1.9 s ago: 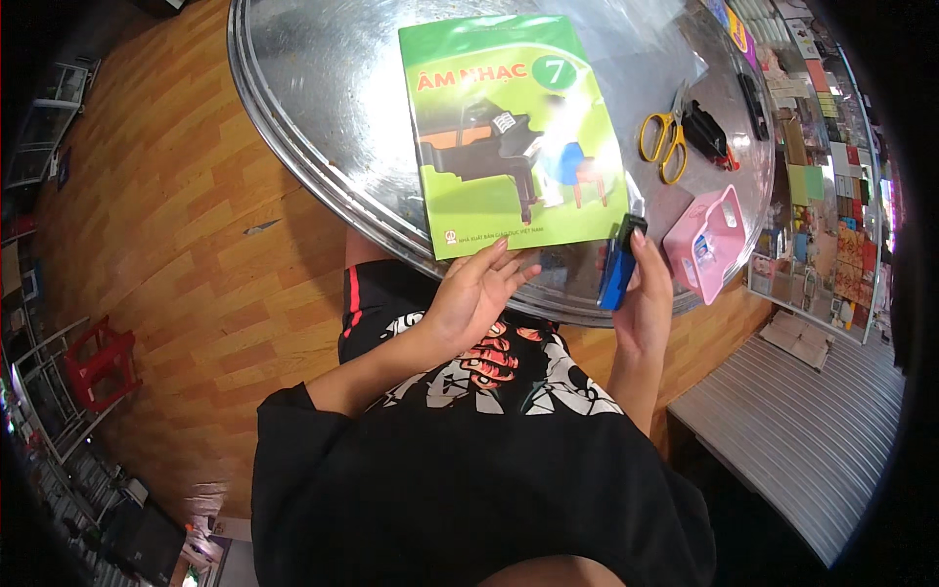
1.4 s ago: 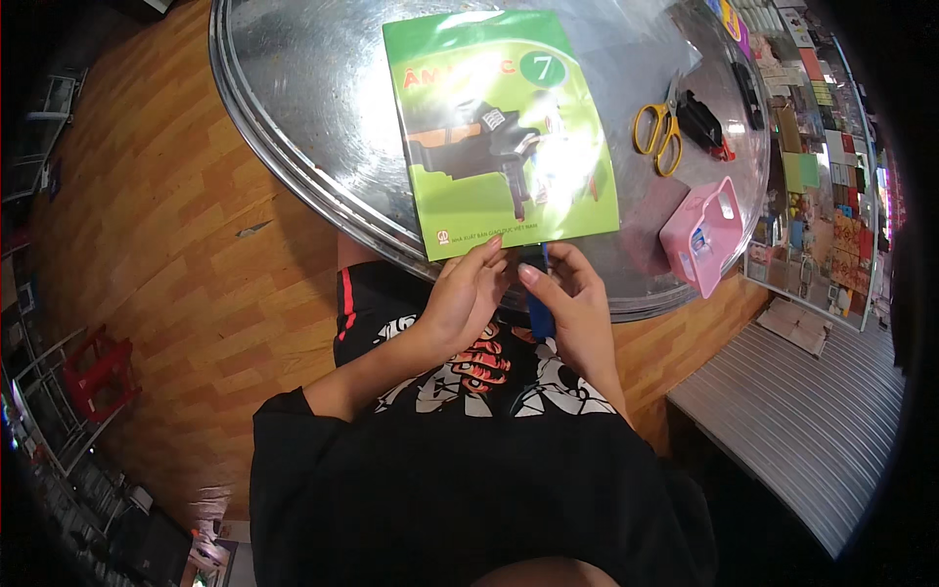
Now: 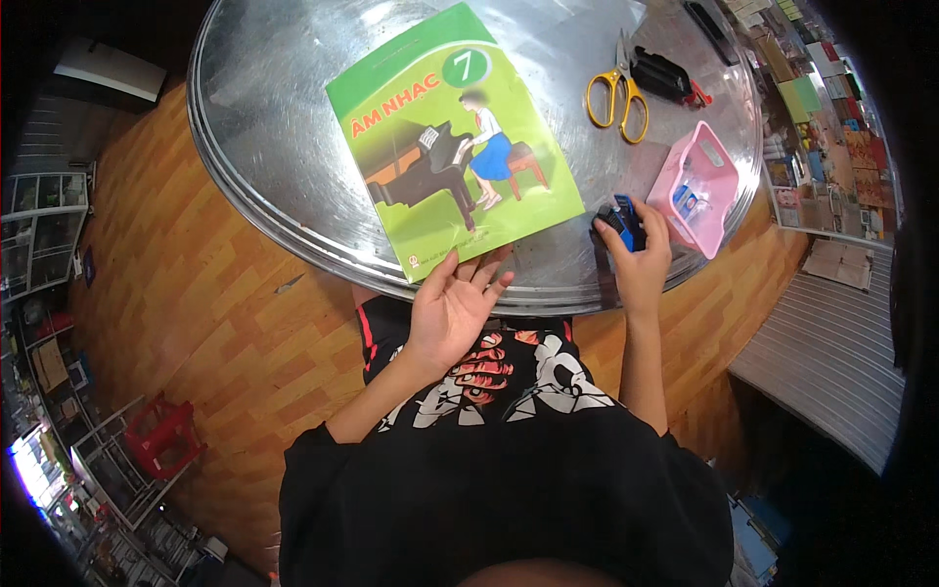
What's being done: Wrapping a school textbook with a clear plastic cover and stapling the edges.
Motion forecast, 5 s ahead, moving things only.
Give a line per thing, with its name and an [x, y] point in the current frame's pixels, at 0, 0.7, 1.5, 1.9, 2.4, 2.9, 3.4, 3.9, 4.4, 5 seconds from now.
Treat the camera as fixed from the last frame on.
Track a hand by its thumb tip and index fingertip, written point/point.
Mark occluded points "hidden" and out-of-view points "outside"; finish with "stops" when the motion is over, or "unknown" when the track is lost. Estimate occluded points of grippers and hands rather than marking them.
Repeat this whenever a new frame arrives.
green music textbook in clear plastic cover: [452, 144] [433, 145] [346, 193] [330, 203] [297, 217] [289, 221] [290, 215] stops
left hand: [451, 253]/[471, 229] [434, 264]/[454, 257] [251, 342]/[236, 322] [249, 341]/[237, 324] [254, 342]/[237, 320] [269, 343]/[238, 321] [270, 332]/[239, 319] [268, 335]/[238, 313] [261, 350]/[200, 351] [291, 333]/[189, 365]
right hand: [604, 226]/[630, 202] [573, 220]/[591, 186] [434, 216]/[426, 179] [358, 279]/[339, 257] [266, 341]/[220, 341] [286, 337]/[264, 333] [294, 342]/[251, 336] [304, 340]/[254, 335] [315, 337]/[263, 329] [326, 328]/[274, 318]

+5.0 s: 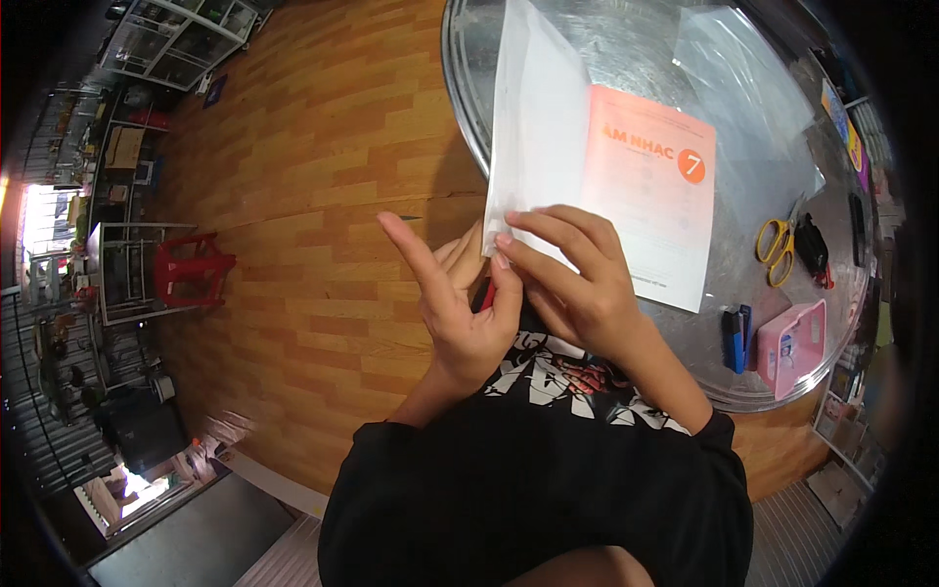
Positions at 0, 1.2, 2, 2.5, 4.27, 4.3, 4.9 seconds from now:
green music textbook in clear plastic cover: [590, 170] [652, 192] [650, 190] [652, 193] [647, 192] [648, 192] [640, 183]
blue and black stapler: [737, 339] [737, 339] [737, 339] [737, 339] [697, 326] [704, 327] [725, 333]
left hand: [502, 259]/[386, 217] [617, 271]/[628, 228] [641, 296]/[641, 299] [645, 297]/[643, 307] [643, 301]/[634, 310] [639, 297]/[629, 306] [671, 257]/[683, 222]
right hand: [532, 275]/[513, 237] [660, 306]/[647, 315] [662, 307]/[648, 310] [667, 315]/[655, 316] [692, 304]/[691, 292] [702, 305]/[703, 293] [717, 321]/[729, 309]

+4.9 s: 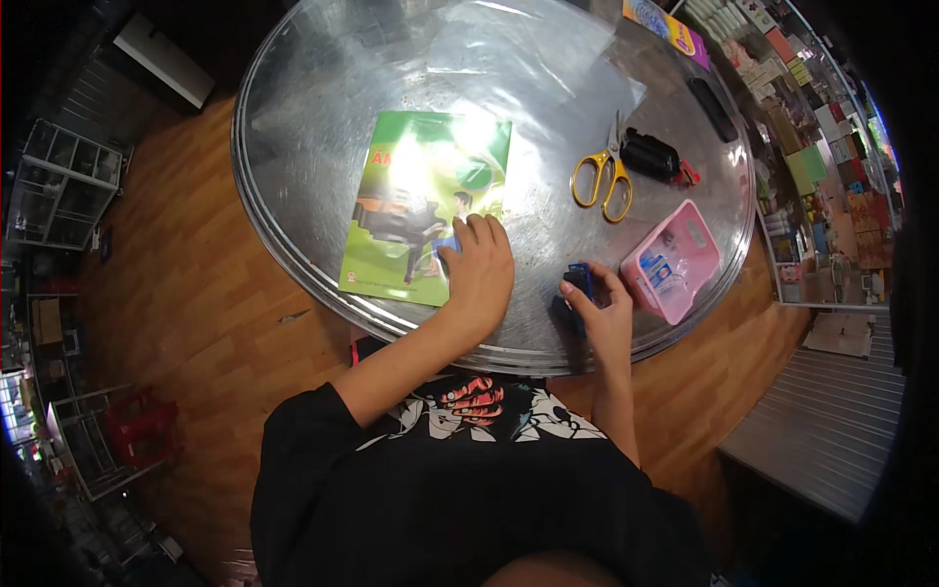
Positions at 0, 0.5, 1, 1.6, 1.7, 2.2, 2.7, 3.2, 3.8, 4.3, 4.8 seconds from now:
green music textbook in clear plastic cover: [428, 203] [413, 192] [416, 185] [425, 201] [423, 203] [412, 203] [413, 204] [415, 202] [412, 201] stops
blue and black stapler: [580, 293] [584, 288] [578, 291] [574, 287] [574, 287] [574, 287] [574, 287] [574, 287] [579, 281] [542, 304] [471, 315]
left hand: [493, 252]/[488, 215] [463, 212]/[466, 196] [353, 200]/[350, 171] [359, 230]/[362, 225] [356, 228]/[360, 223] [351, 233]/[353, 223] [418, 305]/[439, 298] [408, 289]/[424, 279] [408, 282]/[421, 276] [392, 281]/[415, 269] [393, 276]/[421, 265]
right hand: [565, 286]/[580, 267] [559, 288]/[579, 262] [556, 289]/[580, 261] [494, 298]/[496, 292] [478, 297]/[475, 293] [470, 273]/[458, 268] [474, 270]/[464, 264] [482, 263]/[468, 257] [568, 274]/[593, 253] [545, 273]/[545, 269] [483, 274]/[462, 283]

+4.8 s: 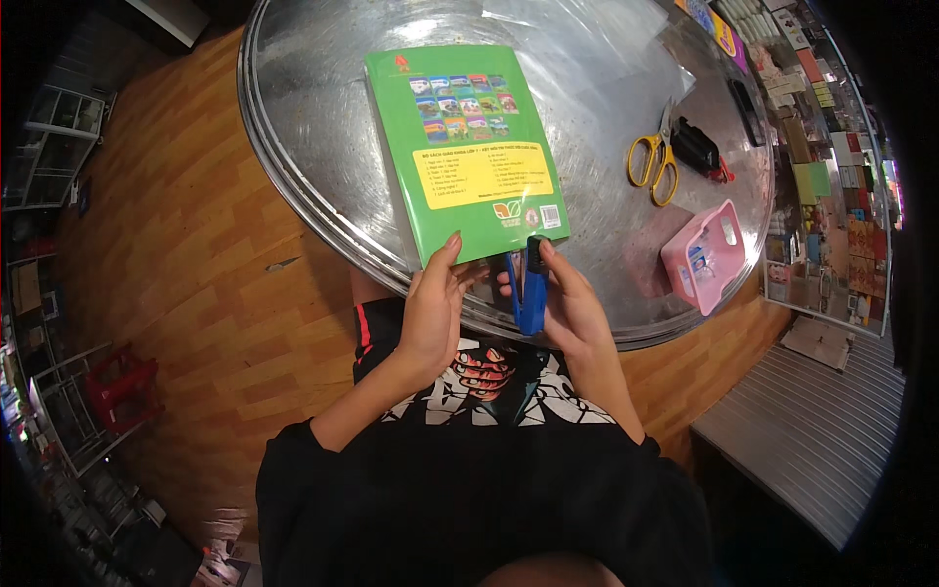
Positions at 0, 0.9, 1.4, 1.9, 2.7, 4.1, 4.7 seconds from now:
blue and black stapler: [528, 286] [515, 268] [512, 267] [584, 281] [598, 289] stops
left hand: [449, 237]/[474, 226] [457, 245]/[480, 230] [449, 243]/[467, 228] [434, 244]/[449, 237] [429, 247]/[423, 201] [492, 236]/[428, 163] [441, 257]/[442, 262]
right hand: [544, 244]/[514, 249] [529, 225]/[499, 229] [518, 221]/[494, 222] [560, 282]/[588, 257] [474, 264]/[480, 232] [489, 281]/[500, 232] [492, 281]/[471, 238]

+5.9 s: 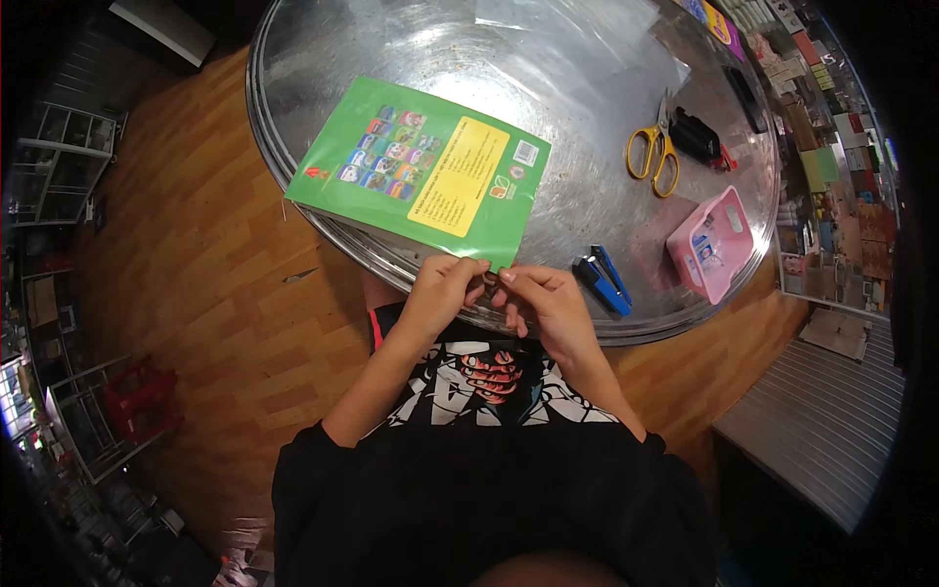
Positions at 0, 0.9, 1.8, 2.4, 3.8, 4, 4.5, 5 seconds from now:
green music textbook in clear plastic cover: [431, 170] [441, 179] [445, 178] [447, 179] [441, 197] [438, 185] [447, 163] [457, 176]
blue and black stapler: [603, 282] [586, 273] [551, 298] [548, 294] [622, 275] stops
left hand: [479, 254]/[477, 291] [515, 255]/[501, 295] [520, 261]/[513, 294] [517, 261]/[510, 299] [382, 118]/[364, 115] [350, 133]/[331, 134] [391, 267]/[377, 264] [384, 282]/[369, 266]
right hand: [508, 270]/[493, 287] [573, 276]/[602, 244] [552, 267]/[527, 264] [545, 259]/[535, 261] [522, 297]/[553, 230] [531, 236]/[550, 180] [516, 198]/[545, 179] [529, 283]/[517, 284]

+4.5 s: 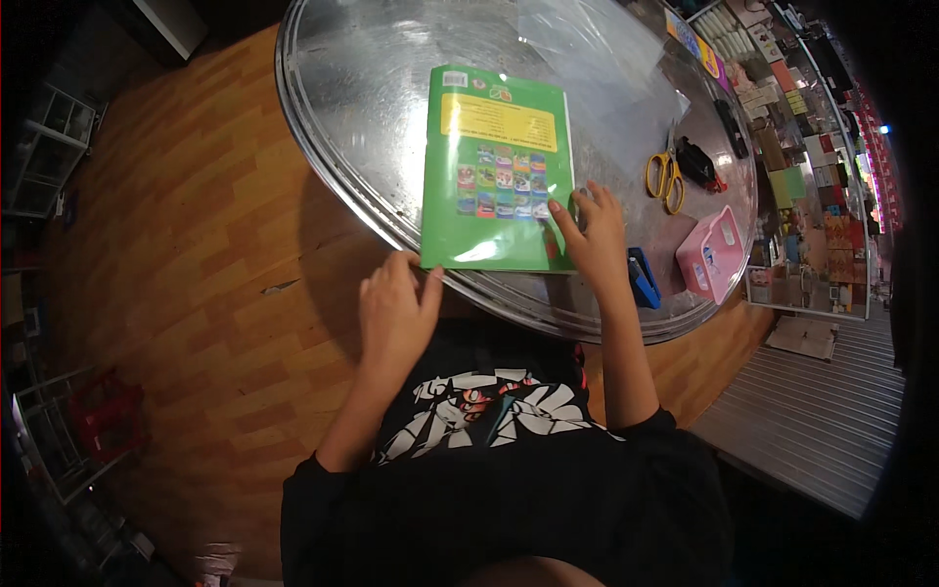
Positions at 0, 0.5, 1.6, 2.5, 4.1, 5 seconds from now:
green music textbook in clear plastic cover: [499, 170] [508, 184] [510, 183] [528, 167] [532, 180] [521, 181]
blue and black stapler: [643, 279] [643, 279] [643, 279] hidden [613, 282] [570, 284]
left hand: [436, 271]/[417, 267] [433, 285]/[415, 269] [477, 300]/[470, 279] [521, 277]/[539, 259] [534, 268]/[544, 253] [522, 272]/[534, 271]
right hand: [553, 210]/[574, 194] [571, 288]/[554, 290] [583, 248]/[570, 257] [625, 240]/[606, 225] [607, 266]/[596, 259] [545, 286]/[556, 267]

